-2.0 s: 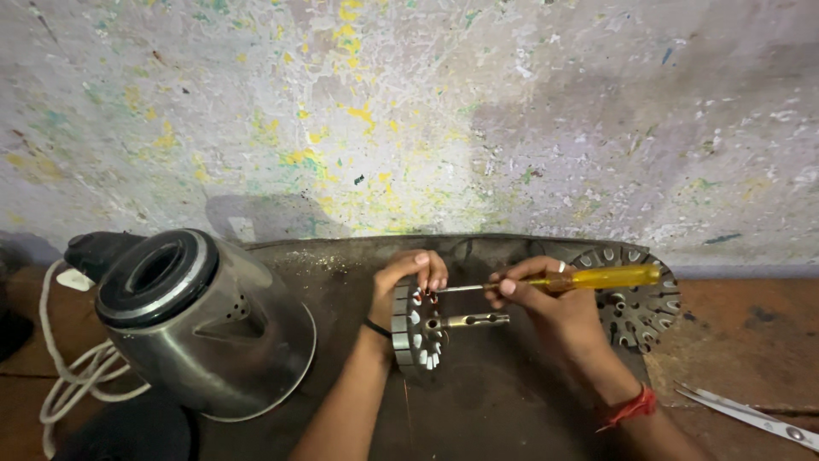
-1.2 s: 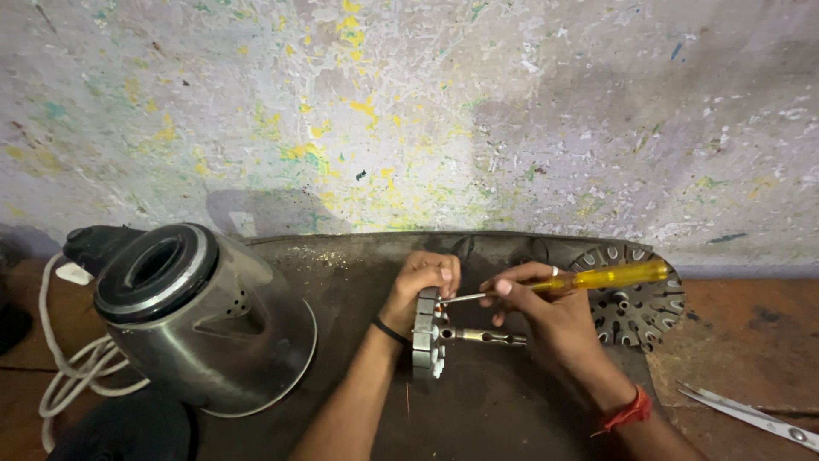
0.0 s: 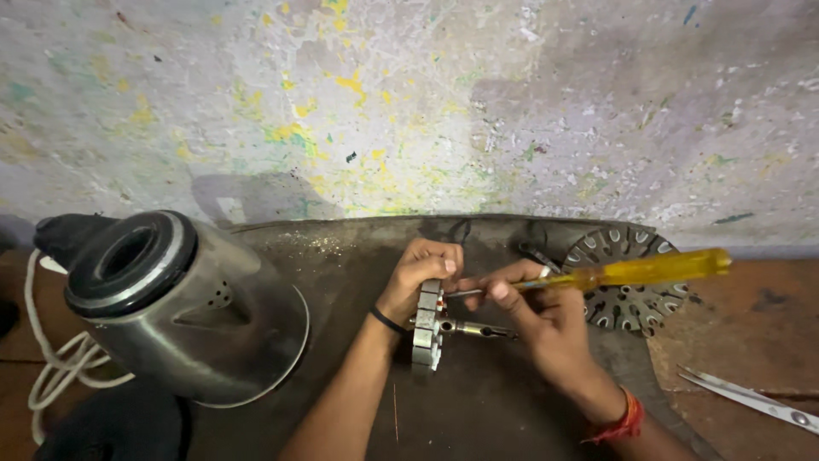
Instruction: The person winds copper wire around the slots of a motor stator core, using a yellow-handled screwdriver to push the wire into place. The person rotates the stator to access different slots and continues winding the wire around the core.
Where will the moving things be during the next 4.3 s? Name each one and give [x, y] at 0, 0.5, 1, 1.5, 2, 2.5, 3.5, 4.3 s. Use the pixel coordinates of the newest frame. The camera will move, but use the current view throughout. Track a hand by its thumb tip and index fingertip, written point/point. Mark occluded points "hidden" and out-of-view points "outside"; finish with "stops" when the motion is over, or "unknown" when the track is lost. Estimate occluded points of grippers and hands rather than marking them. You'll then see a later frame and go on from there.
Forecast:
stator core with copper windings: [429, 325] [429, 328] [433, 330] [432, 327] [432, 327] [435, 328] [464, 296] [470, 298]
yellow-handled screwdriver: [586, 278] [575, 291] [575, 289] [580, 274] [577, 325] [589, 300] [516, 258] [526, 287]
thin copper wire: [395, 410] [395, 410] [395, 410] [395, 410] [395, 410] [395, 410] [395, 410] [486, 380]
left hand: [447, 264]/[443, 282] [448, 266]/[443, 286] [454, 268]/[445, 286] [454, 266]/[446, 284] [451, 268]/[449, 284] [453, 269]/[449, 282] [447, 240]/[444, 247] [478, 282]/[471, 275]
right hand: [495, 286]/[482, 290] [476, 304]/[468, 296] [481, 300]/[470, 299] [484, 292]/[476, 296] [472, 307]/[471, 314] [490, 293]/[481, 301] [534, 288]/[552, 289] [471, 327]/[479, 320]

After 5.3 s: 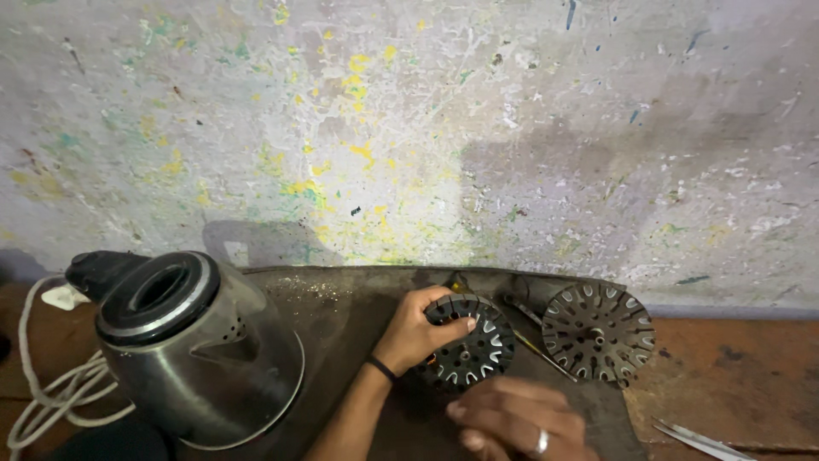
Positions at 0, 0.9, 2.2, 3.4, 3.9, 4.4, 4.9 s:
thin copper wire: [461, 394] [484, 341] [500, 395] [500, 413] [511, 430] [491, 425] hidden
left hand: [471, 324]/[466, 314] [480, 357]/[485, 326] [480, 346]/[491, 321] [451, 313]/[466, 290] [458, 316]/[468, 301] [469, 313]/[467, 307] [464, 317]/[463, 301]
right hand: [458, 419]/[463, 414] [496, 343]/[486, 339] [512, 318]/[497, 312] [483, 356]/[483, 365] [490, 383]/[486, 390] [468, 384]/[462, 378] [448, 386]/[445, 377]

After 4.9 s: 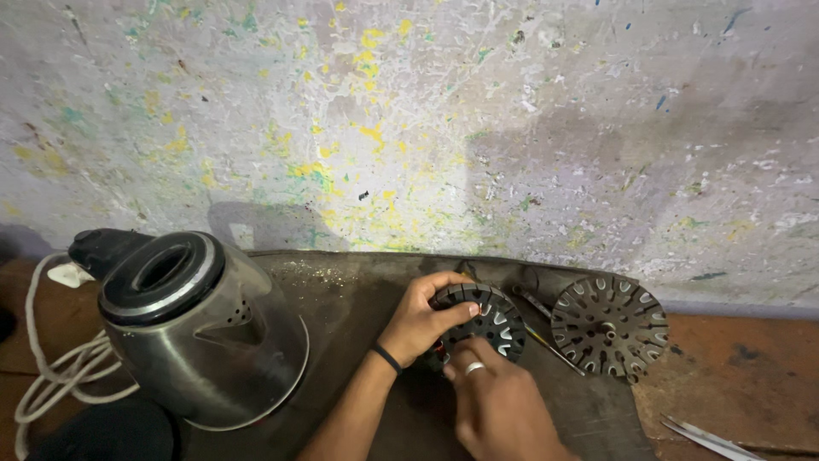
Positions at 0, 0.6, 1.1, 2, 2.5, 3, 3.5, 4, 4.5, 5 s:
stator core with copper windings: [477, 330] [475, 331] [474, 331] [490, 345] [488, 343] [484, 341] [483, 340] [478, 338] stops
thin copper wire: hidden hidden hidden [497, 320] [525, 385] [523, 387] [510, 400] [509, 400] [515, 434] [473, 390]
left hand: [474, 310]/[474, 293] [476, 311]/[469, 295] [481, 321]/[470, 296] [495, 344]/[498, 285] [487, 335]/[502, 307] [495, 314]/[493, 302] [487, 333]/[495, 305] [477, 311]/[487, 309] [465, 289]/[472, 303] [476, 301]/[478, 292]
right hand: [457, 380]/[454, 370] [441, 410]/[431, 397] [469, 452]/[459, 411] [517, 308]/[510, 290] [533, 304]/[510, 294] [526, 301]/[501, 294] [519, 297]/[499, 298] [540, 287]/[531, 300] [478, 367]/[494, 390] outside/[474, 446]

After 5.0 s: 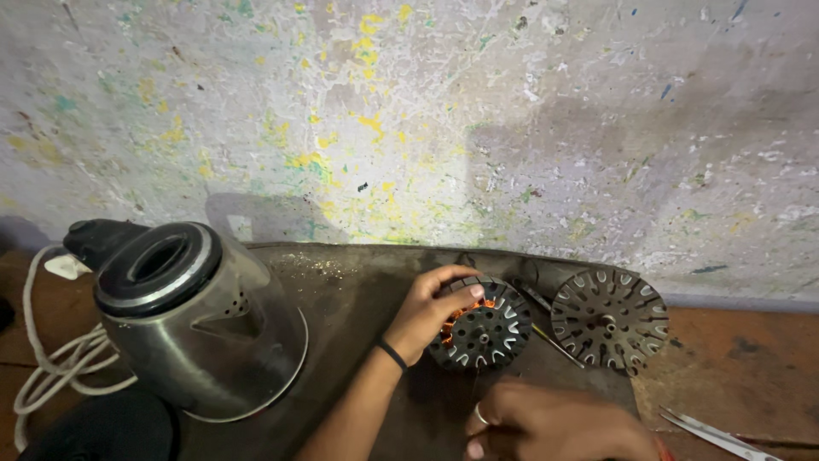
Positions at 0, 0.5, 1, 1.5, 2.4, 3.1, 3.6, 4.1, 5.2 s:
stator core with copper windings: [481, 325] [477, 327] [475, 325] [475, 325] [495, 340] [476, 328] stops
thin copper wire: [476, 382] [468, 378] [457, 376] [457, 380] [523, 392] [500, 394] [502, 405] [504, 405] [530, 432]
left hand: [479, 293]/[481, 284] [485, 303]/[483, 283] [485, 302]/[477, 286] [487, 317]/[478, 288] [497, 321]/[514, 290] [463, 284]/[479, 286] [466, 285]/[485, 272] [463, 278]/[484, 275] [484, 294]/[472, 309]
right hand: [477, 454]/[477, 438] outside/[471, 453] [456, 460]/[452, 452] [455, 451]/[456, 444] [524, 290]/[514, 299] [500, 310]/[516, 332] [484, 318]/[486, 302] [488, 314]/[491, 302] [503, 340]/[503, 331]

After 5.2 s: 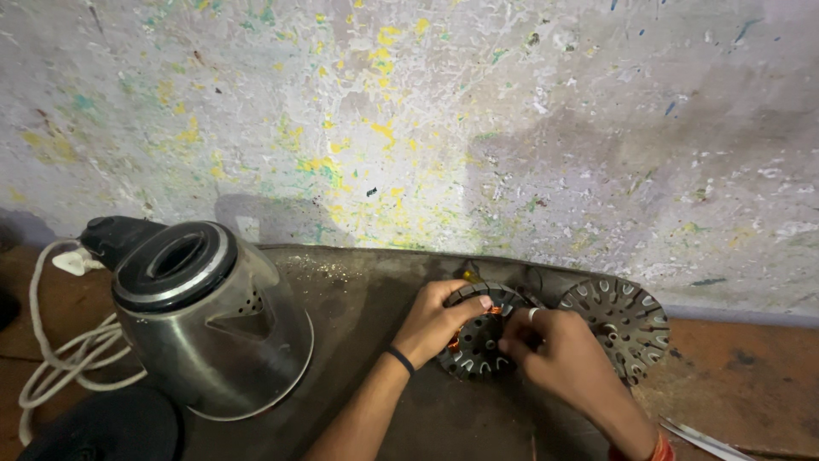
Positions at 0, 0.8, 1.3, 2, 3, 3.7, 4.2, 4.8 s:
yellow-handled screwdriver: [470, 277] [470, 277] [470, 277] [470, 277] [534, 328] [622, 308] [601, 306] [585, 351]
left hand: [488, 300]/[476, 315] [487, 304]/[488, 298] [490, 312]/[491, 289] [492, 315]/[488, 291] [487, 312]/[486, 298] [477, 308]/[478, 301] [481, 313]/[486, 306] [480, 310]/[474, 301]
right hand: [507, 346]/[507, 337] [474, 368]/[481, 354] [463, 377]/[471, 372] [446, 409]/[464, 402] [538, 355]/[539, 338] [552, 316]/[558, 304] [539, 314]/[551, 304] [518, 329]/[530, 325]

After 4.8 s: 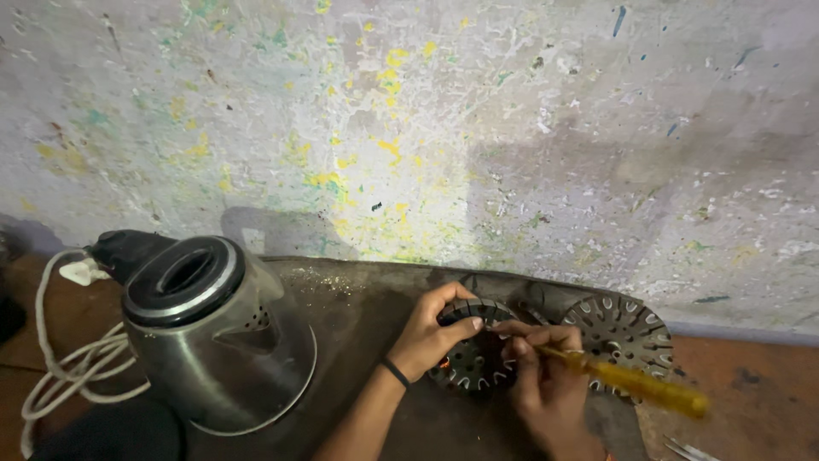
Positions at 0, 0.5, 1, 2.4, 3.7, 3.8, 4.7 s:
yellow-handled screwdriver: [586, 365] [610, 351] [606, 348] [540, 398] [601, 383] [599, 380] [604, 390]
left hand: [481, 322]/[475, 313] [484, 335]/[479, 320] [484, 334]/[478, 321] [485, 328]/[476, 315] [483, 321]/[481, 313] [489, 324]/[480, 309] [484, 346]/[492, 302]
right hand: [519, 342]/[531, 337] [537, 338]/[547, 328] [538, 336]/[545, 328] [501, 342]/[507, 342] [531, 336]/[530, 348] [526, 337]/[531, 353] [531, 331]/[539, 333]

